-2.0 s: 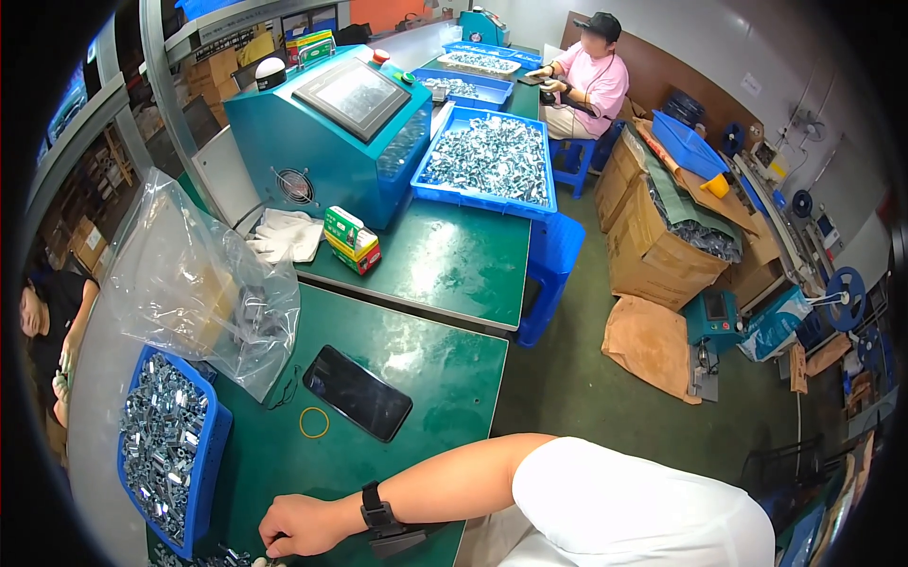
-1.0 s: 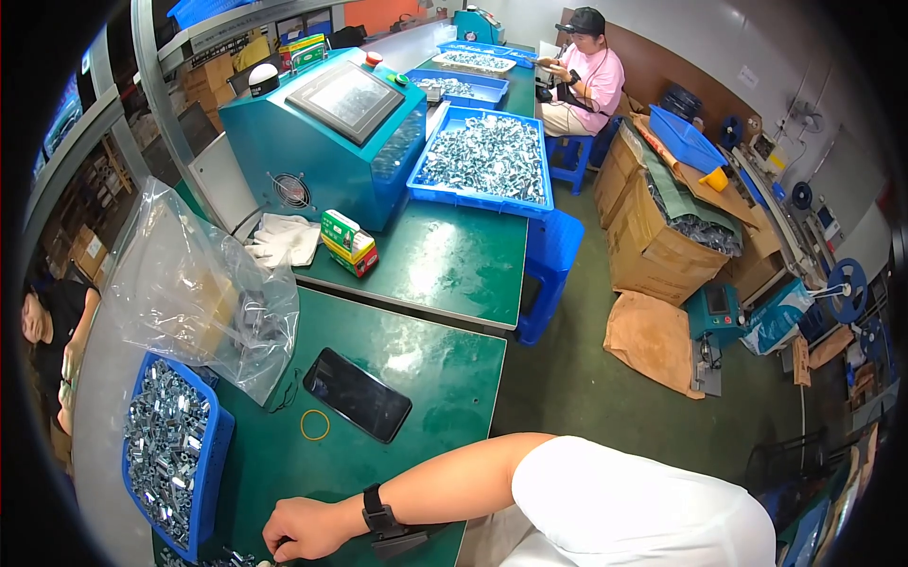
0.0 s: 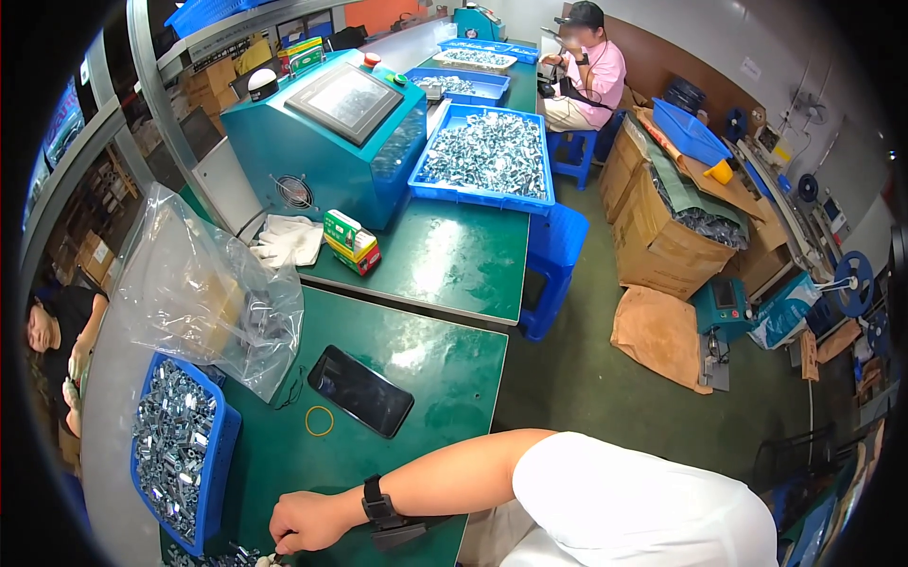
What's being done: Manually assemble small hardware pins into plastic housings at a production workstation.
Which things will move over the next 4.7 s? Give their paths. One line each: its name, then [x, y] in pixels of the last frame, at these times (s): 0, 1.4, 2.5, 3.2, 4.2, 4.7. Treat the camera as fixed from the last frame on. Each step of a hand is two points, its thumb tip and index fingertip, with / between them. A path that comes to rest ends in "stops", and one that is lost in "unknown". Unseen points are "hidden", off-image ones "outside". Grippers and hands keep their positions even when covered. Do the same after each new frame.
thin black pin tool with metal tip: hidden [258, 546] [275, 535] [263, 546] [266, 544] [279, 552]
handful of small silver metal parts: hidden hidden [182, 542] [261, 556] [265, 564] [283, 565]
left hand: [273, 566]/[266, 559] outside/[249, 562] [177, 538]/[166, 529] [266, 564]/[261, 557] [266, 562]/[262, 552] [276, 564]/[274, 555]
right hand: [284, 550]/[293, 548] [268, 539]/[277, 539] [277, 524]/[288, 531] [269, 535]/[282, 538] [277, 540]/[276, 538] [288, 545]/[291, 544]

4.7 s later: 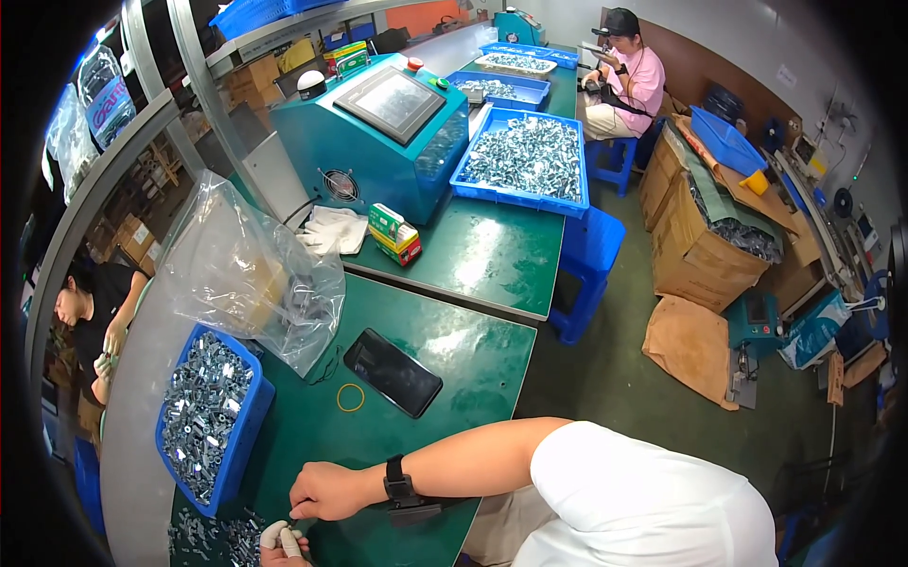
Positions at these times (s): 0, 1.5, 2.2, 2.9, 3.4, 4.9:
left hand: [287, 532]/[286, 524] [288, 530]/[286, 523] [284, 529]/[284, 523] [282, 528]/[282, 522] [285, 526]/[287, 523] [225, 508]/[216, 500]
right hand: [302, 515]/[306, 514] [299, 518]/[307, 516] [296, 513]/[307, 517] [294, 512]/[308, 517] [298, 512]/[311, 516] [296, 495]/[304, 502]

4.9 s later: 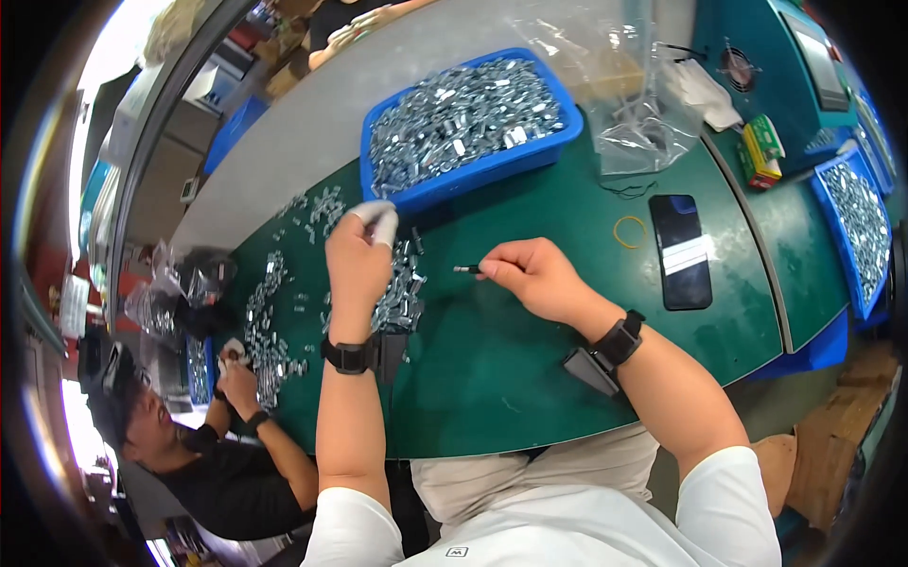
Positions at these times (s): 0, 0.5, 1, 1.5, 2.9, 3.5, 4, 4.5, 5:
left hand: [392, 222]/[390, 208] [425, 265]/[426, 257] [409, 262]/[414, 255] [433, 282]/[439, 276] [441, 287]/[443, 278] [440, 284]/[442, 277] [436, 283]/[441, 277] [433, 277]/[439, 280] [428, 243]/[424, 234]
right hand: [486, 267]/[483, 279] [481, 275]/[481, 280] [468, 273]/[468, 281] [464, 288]/[467, 289] [465, 290]/[470, 290] [458, 286]/[463, 287] [460, 286]/[463, 291] [471, 287]/[474, 293] [486, 281]/[482, 282]

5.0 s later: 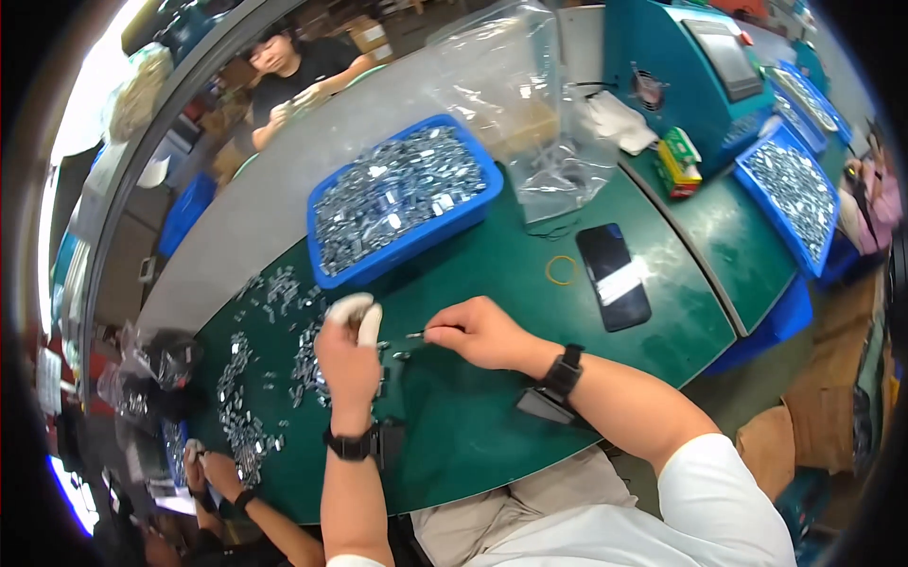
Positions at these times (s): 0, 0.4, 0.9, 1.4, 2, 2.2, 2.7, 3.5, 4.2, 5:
thin black pin tool with metal tip: [418, 335] [414, 339] [411, 342] [408, 327] [406, 341] stops
left hand: [372, 311]/[367, 303] [382, 193]/[381, 182] [380, 210]/[379, 197] [392, 365]/[392, 354] [383, 341]/[389, 335] [381, 341]/[388, 339] [384, 346]/[387, 340] [378, 341]/[379, 339] stops
right hand: [430, 338]/[427, 339] [423, 341]/[421, 343] [422, 341]/[421, 343] [420, 330]/[419, 335] [417, 345]/[413, 339] [416, 351]/[413, 343] [412, 350]/[416, 351] stops

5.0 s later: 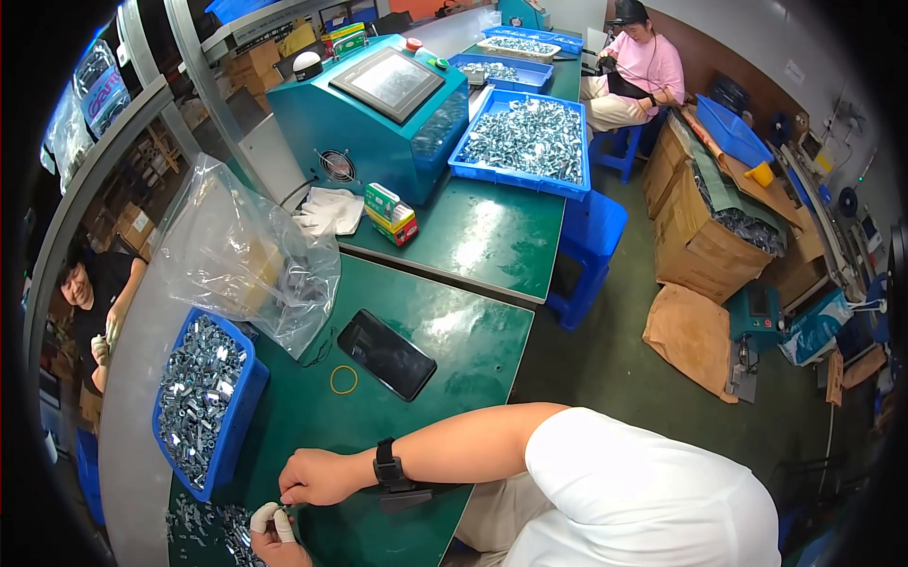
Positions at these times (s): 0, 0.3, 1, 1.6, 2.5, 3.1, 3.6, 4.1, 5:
left hand: [277, 513]/[271, 506] [278, 513]/[273, 507] [284, 505]/[285, 504] [217, 488]/[217, 486] [187, 443]/[180, 435] [276, 524]/[266, 513] [264, 507]/[261, 499] [275, 510]/[275, 505] [284, 517]/[277, 511]
right hand: [289, 502]/[296, 503] [289, 502]/[297, 504] [297, 498]/[300, 500] [288, 484]/[289, 484] [292, 485]/[295, 485] [290, 485]/[294, 484] [289, 496]/[284, 492] [295, 501]/[288, 496] [290, 502]/[302, 508]

